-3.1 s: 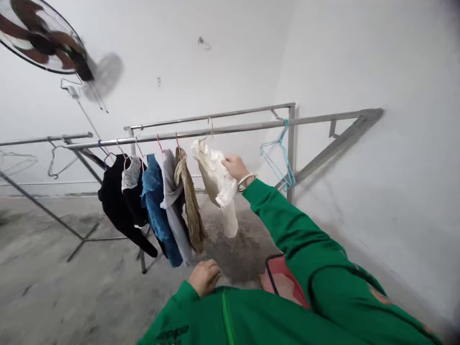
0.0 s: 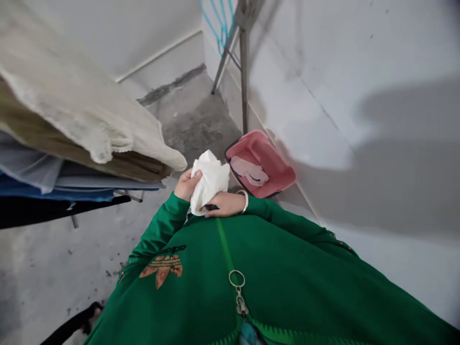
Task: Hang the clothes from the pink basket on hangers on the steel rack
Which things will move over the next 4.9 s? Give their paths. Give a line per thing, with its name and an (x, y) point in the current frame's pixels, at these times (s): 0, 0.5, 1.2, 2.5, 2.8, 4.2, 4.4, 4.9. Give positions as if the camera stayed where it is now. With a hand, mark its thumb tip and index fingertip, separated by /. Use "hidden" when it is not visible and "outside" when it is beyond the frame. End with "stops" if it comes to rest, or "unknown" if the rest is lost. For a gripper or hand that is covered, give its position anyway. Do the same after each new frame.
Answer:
cream white top: (209, 179) (147, 224) (112, 226) (165, 218) (163, 219) (175, 215) (179, 211) (173, 191)
light blue hanger: (219, 21) (219, 21) (219, 21) (219, 21) (219, 21) outside outside (201, 123)
left hand: (201, 172)/(204, 173) (110, 231)/(124, 207) (65, 236)/(78, 222) (111, 209)/(115, 206) (107, 208)/(110, 217) (160, 201)/(165, 199) (166, 195)/(168, 196) (150, 177)/(154, 173)
right hand: (206, 218)/(203, 214) (183, 191)/(168, 172) (141, 210)/(139, 184) (182, 188)/(191, 177) (181, 183)/(190, 175) outside outside (237, 129)/(231, 113)

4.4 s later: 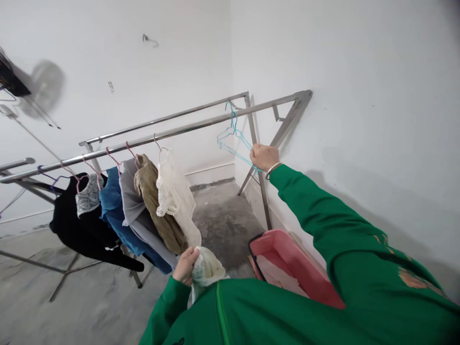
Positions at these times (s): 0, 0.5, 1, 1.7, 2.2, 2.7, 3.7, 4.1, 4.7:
cream white top: (206, 270) (206, 252) (198, 258) (221, 270) (202, 264) (201, 269) (214, 252) (226, 251) (221, 252)
light blue hanger: (237, 142) (237, 204) (250, 239) (234, 233) (227, 227) (207, 230) (218, 230) (223, 221) (231, 226)
left hand: (203, 247)/(200, 254) (196, 230)/(197, 229) (199, 230)/(197, 229) (212, 239)/(212, 238) (204, 236)/(204, 237) (187, 241)/(188, 242) (196, 242)/(195, 240) (186, 246)/(185, 247) (193, 235)/(192, 239)
right hand: (252, 151)/(254, 151) (259, 209)/(256, 202) (261, 239)/(256, 239) (237, 229)/(237, 223) (227, 265)/(216, 253) (240, 262)/(236, 258) (238, 233)/(236, 234) (252, 221)/(250, 223) (258, 234)/(261, 237)

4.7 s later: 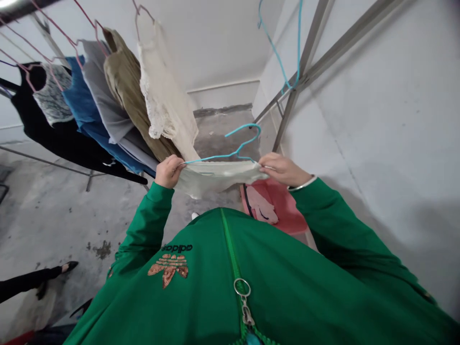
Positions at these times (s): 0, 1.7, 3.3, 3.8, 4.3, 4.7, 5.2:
cream white top: (216, 178) (193, 114) (193, 90) stops
white top with blue trim: (260, 206) (260, 206) (272, 185) (306, 167) (284, 178) (253, 186) (191, 195)
light blue hanger: (230, 157) (175, 24) hidden (180, 12) stops
right hand: (259, 169)/(260, 171) (189, 64)/(194, 76) (279, 184)/(277, 191) unknown

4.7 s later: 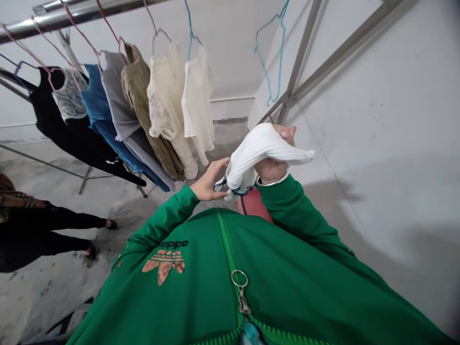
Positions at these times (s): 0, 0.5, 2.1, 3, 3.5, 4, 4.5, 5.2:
white top with blue trim: (255, 153) (215, 158) (181, 194) (214, 166) (224, 155) (221, 165) (219, 172) (225, 177)
light blue hanger: (272, 53) (272, 53) (268, 25) (247, 137) (261, 134) (269, 172) (241, 177) (246, 150)
left hand: (230, 193)/(230, 160) (206, 138)/(212, 140) (187, 176)/(185, 180) (204, 151)/(207, 153) (209, 147)/(206, 151) unknown
right hand: (293, 126)/(278, 138) (256, 144)/(253, 144) (269, 65)/(262, 70) (224, 163)/(233, 164) (255, 152)/(250, 159) (280, 170)/(269, 166) (238, 173)/(230, 175) (222, 180)/(217, 177)

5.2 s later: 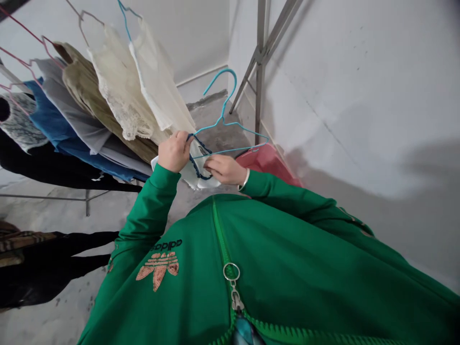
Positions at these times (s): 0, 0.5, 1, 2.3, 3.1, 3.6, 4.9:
white top with blue trim: (196, 167) (186, 173) (186, 174) (198, 169) (187, 167) (192, 163) (208, 169)
light blue hanger: (221, 129) (207, 139) (196, 149) (195, 150) (178, 146) (182, 143) (195, 136)
left hand: (192, 139)/(189, 144) (175, 146)/(171, 152) (164, 157)/(164, 161) (168, 162)/(166, 169) (158, 160)/(157, 161) (161, 156)/(161, 156) (160, 149)/(162, 149)
right hand: (208, 167)/(203, 165) (204, 170)/(195, 168) (212, 178)/(217, 176) (232, 144)/(230, 151) (221, 151)/(220, 150) (218, 142)/(217, 145) (245, 157)/(242, 162)

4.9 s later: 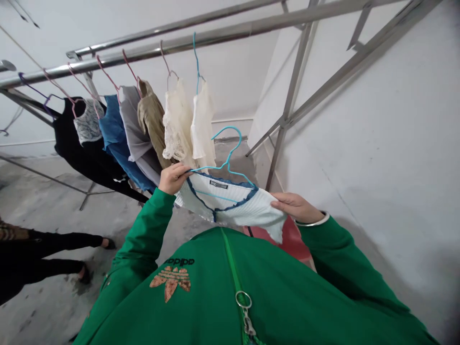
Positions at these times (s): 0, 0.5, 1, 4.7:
white top with blue trim: (230, 203) (274, 169) (240, 118) (218, 117)
light blue hanger: (226, 171) (274, 108) (235, 58) (226, 71)
bunch of assorted clothes on hangers: (126, 139) (126, 139) (126, 139) (174, 139)
left hand: (193, 172)/(193, 172) (195, 184)/(199, 181) (197, 198)/(200, 199) (173, 92)/(166, 74)
right hand: (269, 203)/(263, 206) (330, 148)/(321, 152) (258, 92)/(256, 99) (238, 175)/(237, 184)

